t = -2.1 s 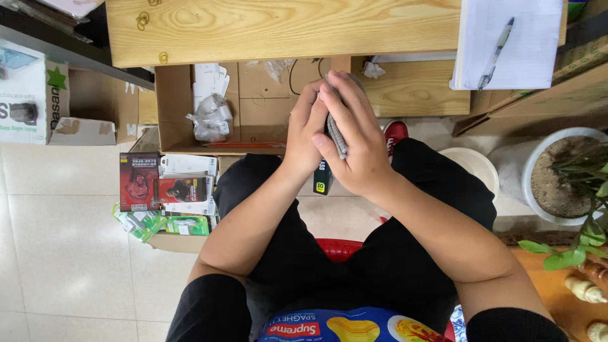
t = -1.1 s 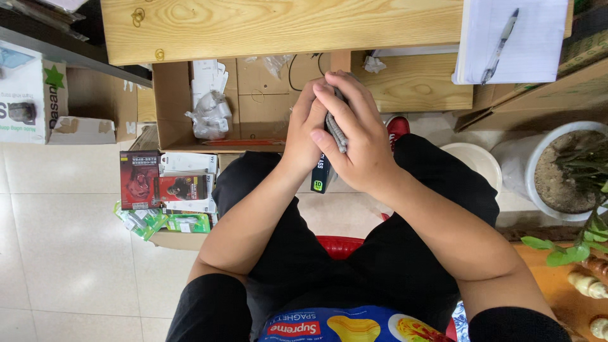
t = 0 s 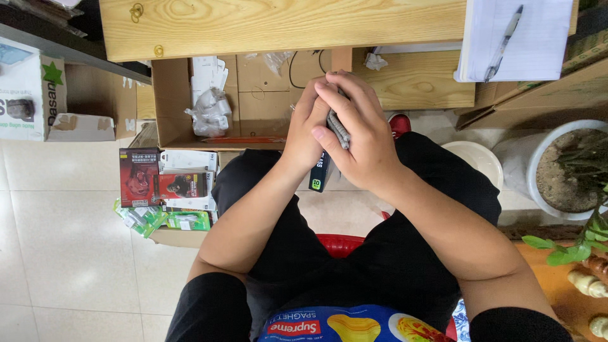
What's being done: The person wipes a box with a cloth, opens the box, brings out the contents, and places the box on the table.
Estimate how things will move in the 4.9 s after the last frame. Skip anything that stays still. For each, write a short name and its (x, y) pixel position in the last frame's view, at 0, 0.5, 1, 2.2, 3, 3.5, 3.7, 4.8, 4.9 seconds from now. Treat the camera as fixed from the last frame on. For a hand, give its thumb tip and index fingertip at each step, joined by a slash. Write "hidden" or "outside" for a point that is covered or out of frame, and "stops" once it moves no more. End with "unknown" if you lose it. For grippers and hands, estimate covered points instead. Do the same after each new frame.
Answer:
screen protector box: (323, 148) (322, 152) (322, 152) (329, 138) (330, 145) (329, 150) (333, 147) (283, 115) (283, 115)
gray cloth: (338, 125) (340, 129) (341, 129) (356, 121) (355, 125) (353, 128) (349, 141) (335, 143) (335, 143)
left hand: (330, 83)/(343, 78) (335, 84)/(344, 79) (334, 87)/(342, 80) (336, 94)/(342, 77) (338, 92)/(343, 84) (339, 94)/(344, 90) (337, 93)/(344, 89) (269, 68)/(268, 81) (258, 66)/(258, 76)
right hand: (315, 125)/(316, 85) (315, 124)/(315, 87) (315, 125)/(315, 88) (349, 118)/(345, 72) (333, 115)/(331, 79) (328, 114)/(328, 81) (328, 115)/(331, 81) (376, 98)/(376, 109) (375, 125)/(376, 128)

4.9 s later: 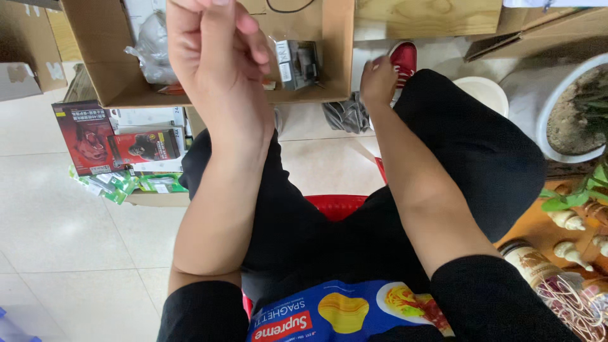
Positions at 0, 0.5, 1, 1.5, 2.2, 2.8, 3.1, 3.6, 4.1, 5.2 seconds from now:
gray cloth: (346, 114) (334, 108) (308, 205) hidden hidden hidden (437, 267) (305, 170) hidden hidden
left hand: outside/(225, 20) outside outside (327, 1)/outside (340, 62)/(361, 34) (275, 12)/outside outside outside outside outside
right hand: (373, 61)/(372, 65) (345, 115)/(347, 119) (313, 129)/(303, 122) (376, 14)/outside (422, 21)/outside (390, 37)/(401, 54) outside/(366, 44) (330, 140)/(323, 36) outside outside

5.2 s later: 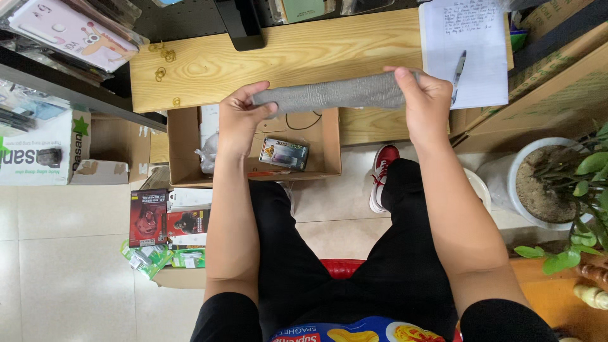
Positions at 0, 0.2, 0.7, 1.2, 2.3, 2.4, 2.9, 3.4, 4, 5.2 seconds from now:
gray cloth: (333, 95) (337, 100) (342, 108) (327, 95) (336, 114) (336, 119) (339, 108) (342, 136) (340, 128) (355, 113)
left hand: (272, 105)/(266, 88) (272, 101)/(271, 97) (290, 115)/(281, 100) (256, 84)/(239, 110) (320, 104)/(318, 98) (335, 112)/(330, 102) (346, 122)/(344, 105) (321, 113)/(321, 114) (324, 113)/(326, 114) (326, 133)/(323, 93)
right hand: (396, 68)/(387, 79) (405, 68)/(404, 90) (395, 75)/(406, 85) (399, 69)/(412, 72) (354, 90)/(358, 90) (346, 94)/(348, 92) (334, 104)/(340, 93) (348, 118)/(349, 107) (359, 100)/(360, 98) (385, 96)/(359, 86)

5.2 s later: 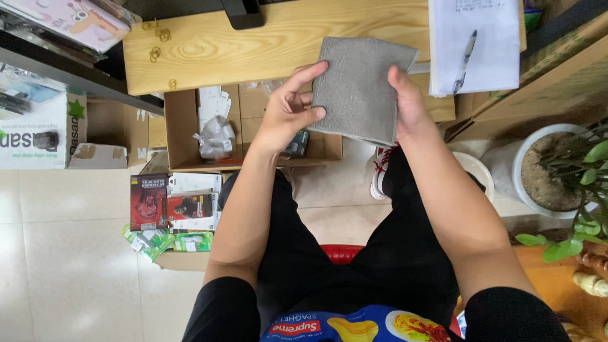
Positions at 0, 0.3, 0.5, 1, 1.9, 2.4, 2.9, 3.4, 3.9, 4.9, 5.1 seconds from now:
screen protector box: (293, 143) (293, 143) (293, 143) (317, 57) (293, 96) (315, 131) (311, 110) (306, 92) (295, 103) (322, 132) (307, 104)
gray cloth: (359, 90) (370, 80) (369, 83) (370, 77) (305, 140) (347, 68) (355, 90) (341, 110) (333, 115) (334, 90) (318, 108)
left hand: (328, 111)/(326, 68) (284, 77)/(282, 74) (281, 122)/(266, 124) (286, 115)/(250, 124) (244, 62)/(280, 43) (301, 86)/(321, 67) (331, 99)/(306, 62) (340, 111)/(302, 58) (326, 74)/(278, 67) (316, 86)/(348, 88) (273, 46)/(312, 70)
right hand: (393, 72)/(364, 60) (398, 47)/(376, 47) (395, 47)/(383, 49) (387, 42)/(389, 54) (280, 188)/(269, 148) (351, 75)/(339, 46) (374, 94)/(349, 55) (358, 109)/(323, 88) (314, 92)/(318, 90) (331, 109)/(324, 60) (302, 148)/(287, 107)

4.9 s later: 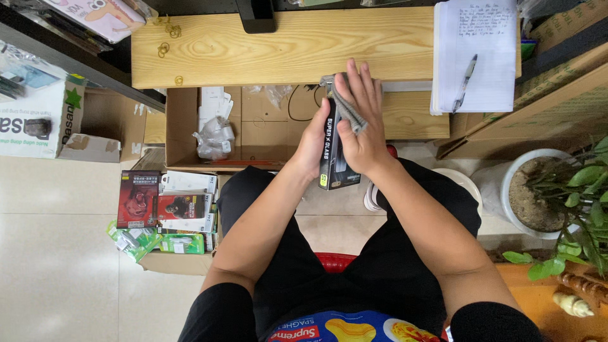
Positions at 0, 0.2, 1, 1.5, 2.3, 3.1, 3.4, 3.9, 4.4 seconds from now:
screen protector box: (338, 143) (322, 115) (335, 140) (304, 115) (320, 124) (296, 111) (273, 108) (271, 102) (289, 108)
gray cloth: (346, 105) (329, 120) (347, 108) (314, 158) (324, 137) (314, 141) (316, 128) (392, 72) (402, 61)
left hand: (327, 100)/(356, 104) (294, 58)/(328, 84) (321, 96)/(331, 87) (281, 78)/(298, 88) (309, 84)/(315, 92) (274, 90)/(313, 81) (238, 94)/(275, 84) (227, 78)/(271, 68) (256, 83)/(298, 69)
right hand: (343, 122)/(338, 76) (311, 157)/(300, 117) (356, 127)/(331, 88) (318, 200)/(293, 164) (334, 159)/(313, 134) (303, 190)/(289, 143) (310, 156)/(303, 124) (422, 63)/(403, 70) (411, 62)/(406, 60)

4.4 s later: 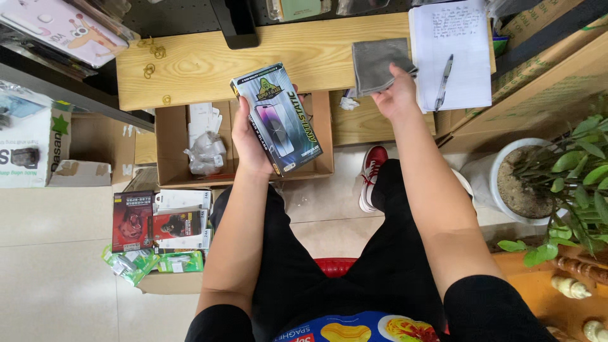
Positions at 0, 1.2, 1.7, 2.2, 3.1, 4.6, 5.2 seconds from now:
screen protector box: (276, 119) (345, 170) (334, 184) (333, 202) (310, 330) (311, 303) (294, 266)
gray cloth: (382, 66) (385, 85) stops
right hand: (391, 66)/(386, 64) (346, 189)/(346, 173) (334, 203)/(335, 187) (328, 227)/(337, 210) (349, 311)/(338, 315) (356, 243)/(354, 232) (318, 154)/(329, 126)

